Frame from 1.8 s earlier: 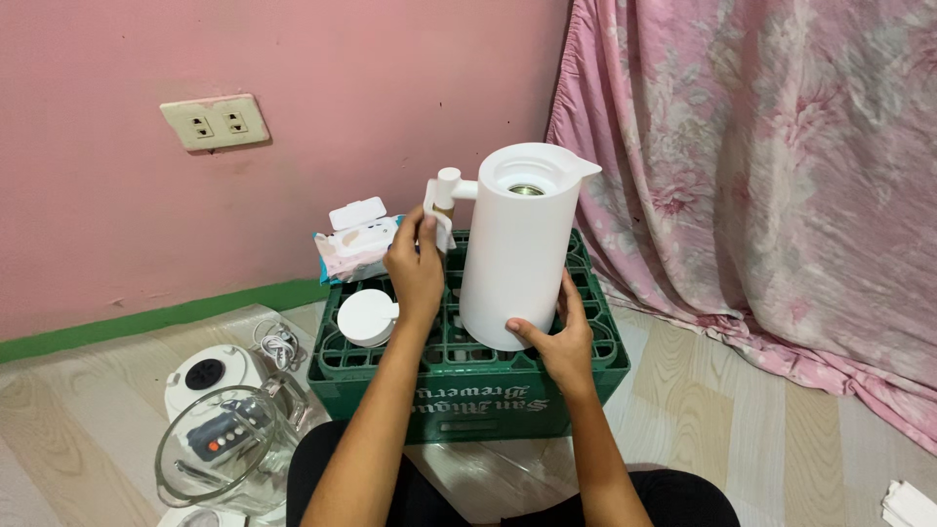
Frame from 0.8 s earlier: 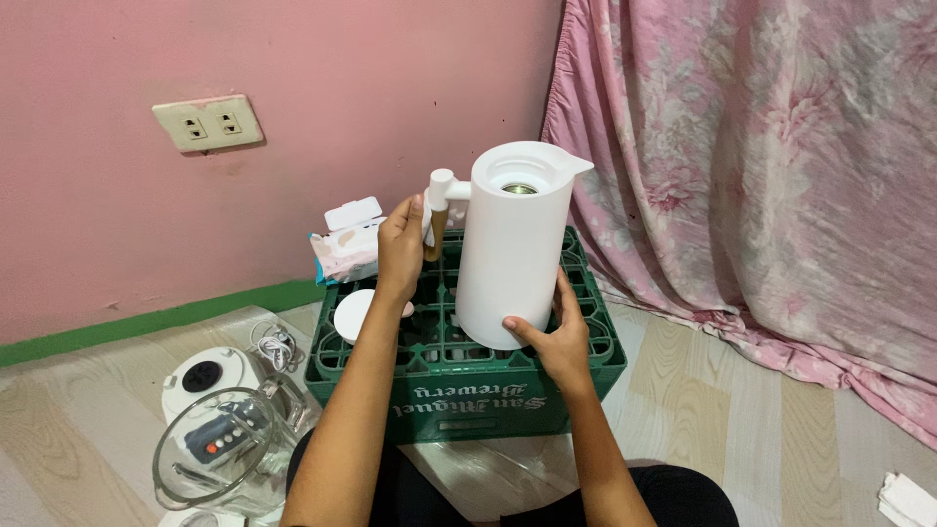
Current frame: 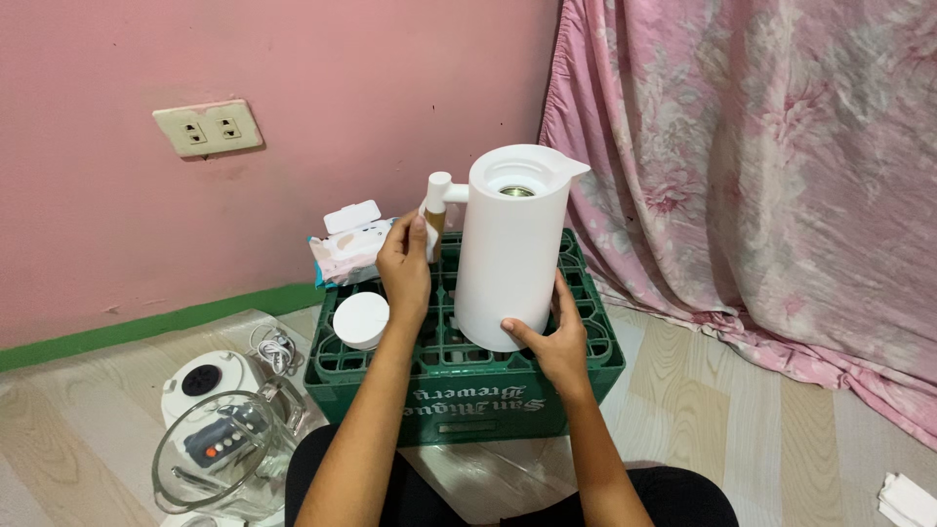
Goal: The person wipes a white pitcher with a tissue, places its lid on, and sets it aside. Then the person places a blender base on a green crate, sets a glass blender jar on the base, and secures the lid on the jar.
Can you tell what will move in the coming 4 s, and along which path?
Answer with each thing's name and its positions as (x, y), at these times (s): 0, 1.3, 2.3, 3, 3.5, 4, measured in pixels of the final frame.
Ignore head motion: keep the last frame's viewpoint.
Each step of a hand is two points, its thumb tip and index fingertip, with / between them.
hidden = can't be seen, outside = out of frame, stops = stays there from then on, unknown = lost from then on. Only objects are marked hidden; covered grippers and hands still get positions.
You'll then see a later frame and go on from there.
white tissue: (429, 233) (514, 265) (544, 228) (485, 202) (533, 220) (486, 207)
left hand: (418, 221)/(425, 214) (523, 282)/(516, 263) (440, 226)/(431, 206) (465, 253)/(446, 237) (458, 251)/(442, 231) (454, 247)/(438, 227)
right hand: (502, 322)/(552, 269) (527, 286)/(536, 263) (543, 242)/(553, 222) (488, 237)/(487, 211) (543, 208)/(542, 197) (499, 219)/(499, 203)

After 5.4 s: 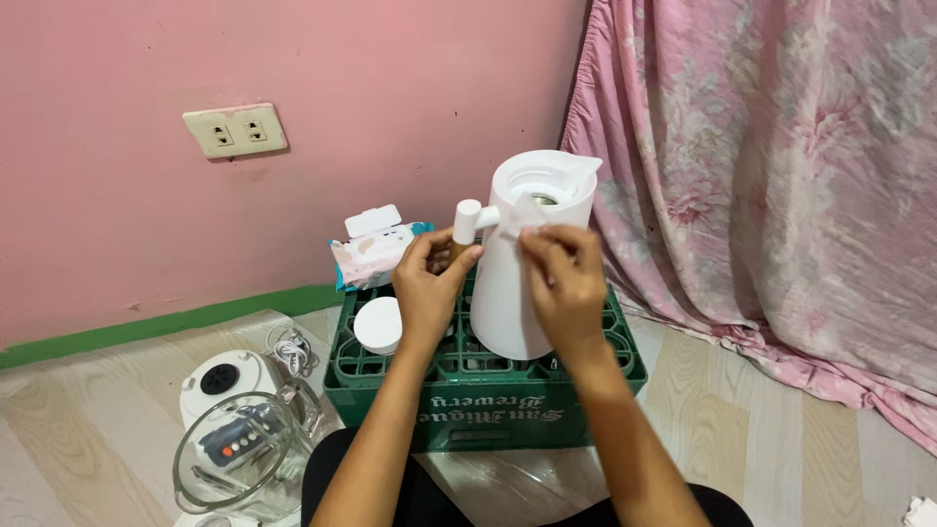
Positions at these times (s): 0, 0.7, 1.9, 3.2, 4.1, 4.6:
white tissue: (523, 222) (562, 270) (588, 199) (576, 256) hidden hidden
left hand: (478, 250)/(460, 234) (500, 262)/(478, 248) (550, 279)/(517, 272) (519, 277)/(496, 262) (504, 264)/(485, 248) (496, 259)/(480, 241)
right hand: (523, 246)/(527, 236) (560, 271)/(582, 253) (578, 222)/(599, 195) (596, 230)/(591, 209) (590, 274)/(572, 266) (588, 265)/(568, 260)

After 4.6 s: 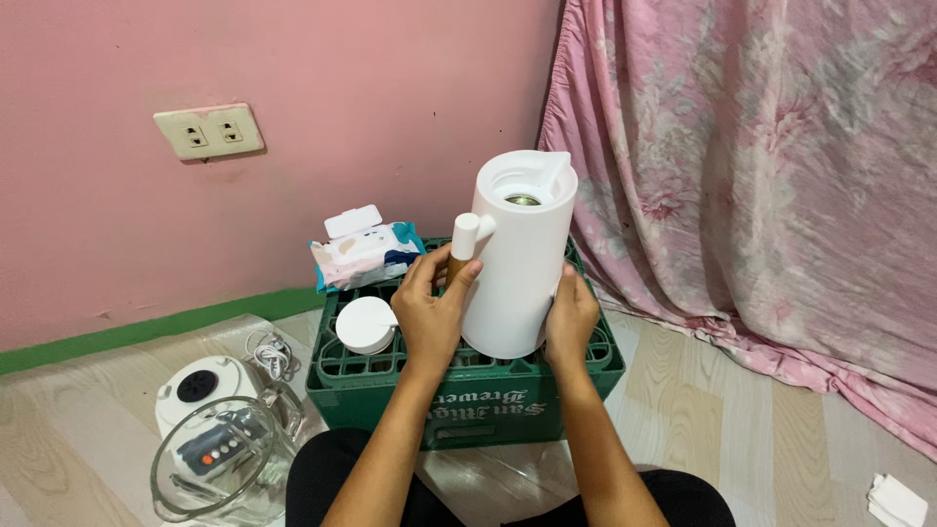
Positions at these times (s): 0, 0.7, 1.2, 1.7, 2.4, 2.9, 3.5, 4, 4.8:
white tissue: hidden hidden hidden (571, 234) (578, 218) (585, 183) (573, 253) (560, 300) (575, 236)
left hand: (478, 263)/(460, 246) (471, 258)/(454, 238) (461, 251)/(446, 234) (460, 247)/(445, 229) (455, 241)/(442, 228) (453, 240)/(443, 228) (452, 237)/(441, 226) (456, 231)/(441, 217) (561, 305)/(471, 245)
right hand: (569, 267)/(549, 261) (577, 242)/(563, 229) (564, 287)/(547, 291) (591, 197)/(564, 195) (585, 216)/(576, 205) (596, 187)/(590, 176) (582, 228)/(564, 231) (560, 290)/(551, 287) (588, 206)/(568, 197)

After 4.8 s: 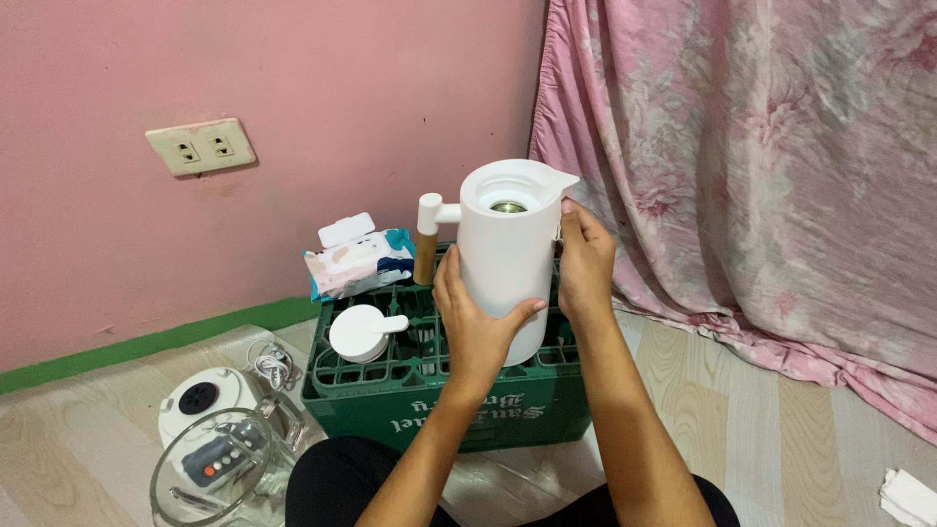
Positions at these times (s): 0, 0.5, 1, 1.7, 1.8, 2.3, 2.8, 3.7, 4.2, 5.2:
white tissue: (558, 237) (548, 286) (549, 281) (547, 240) (545, 248) (542, 283) (548, 228) (544, 277) stops
left hand: (545, 307)/(452, 250) (519, 300)/(445, 248) (532, 314)/(450, 251) (508, 308)/(442, 242) (505, 306)/(441, 244) (520, 300)/(444, 246) (530, 301)/(441, 248) (514, 304)/(444, 236) (521, 301)/(440, 252) (513, 303)/(444, 241)
right hand: (569, 206)/(550, 199) (556, 266)/(542, 258) (557, 261)/(539, 258) (555, 219)/(538, 209) (552, 229)/(533, 224) (550, 265)/(536, 258) (560, 203)/(549, 188) (549, 258)/(532, 252) (547, 262)/(531, 259) (547, 251)/(533, 244)

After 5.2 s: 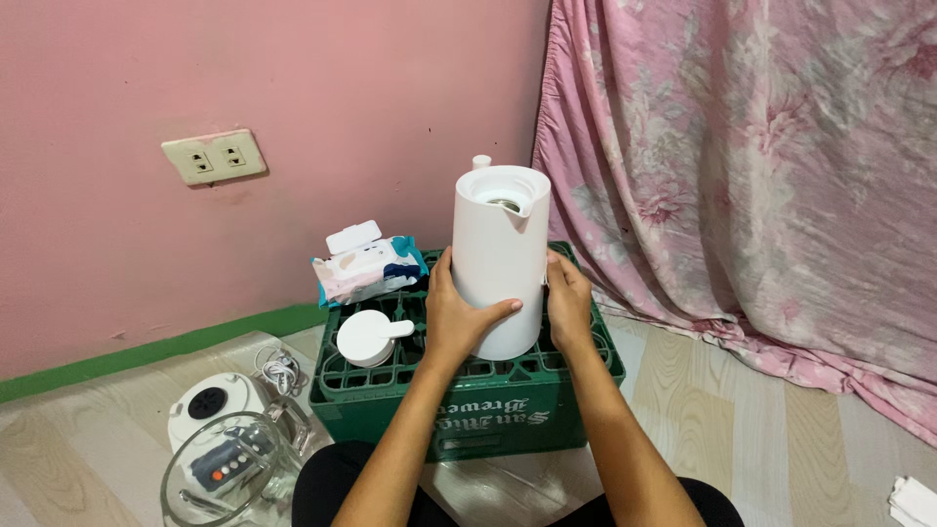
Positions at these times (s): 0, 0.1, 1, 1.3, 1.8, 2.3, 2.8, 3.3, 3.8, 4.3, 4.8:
white tissue: (546, 275) (546, 286) (547, 248) (548, 261) (544, 289) (547, 252) (547, 262) (539, 291) stops
left hand: (517, 307)/(449, 246) (513, 308)/(449, 245) (508, 290)/(452, 256) (514, 288)/(453, 255) (502, 273)/(447, 247) (522, 300)/(446, 268) (522, 302)/(446, 269) (501, 304)/(449, 255) (512, 294)/(443, 254) (525, 287)/(445, 242) (513, 287)/(446, 239)
right hand: (551, 257)/(537, 249) (552, 264)/(539, 254) (558, 225)/(543, 210) (556, 238)/(539, 228) (554, 272)/(546, 257) (558, 225)/(546, 211) (555, 240)/(534, 230) (551, 276)/(546, 257) (546, 224)/(556, 197) (553, 262)/(543, 246) (546, 295)/(539, 283)

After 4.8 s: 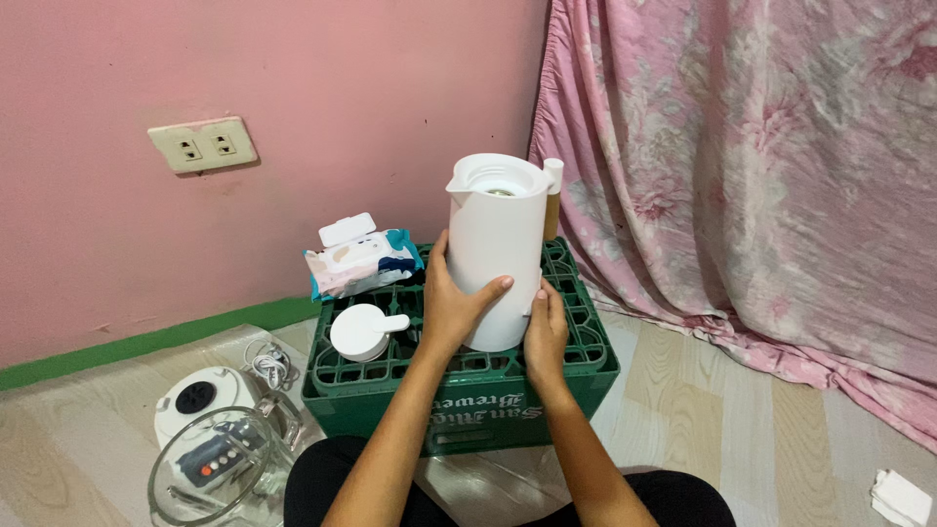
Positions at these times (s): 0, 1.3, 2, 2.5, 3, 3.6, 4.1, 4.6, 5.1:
white tissue: (534, 294) (542, 270) (541, 248) (538, 284) (533, 300) (537, 172) (564, 184) (571, 198) (567, 244)
left hand: (511, 283)/(444, 234) (503, 304)/(450, 248) (509, 302)/(444, 266) (508, 298)/(445, 257) (506, 295)/(438, 253) (480, 232)/(440, 208) (476, 196)/(453, 199) (486, 192)/(452, 193) (470, 190)/(456, 191)
right hand: (543, 292)/(536, 279) (538, 281)/(547, 259) (545, 254)/(542, 234) (549, 277)/(531, 268) (518, 310)/(540, 295) (525, 217)/(547, 173) (564, 195)/(587, 164) (573, 204)/(564, 190) (573, 245)/(565, 229)

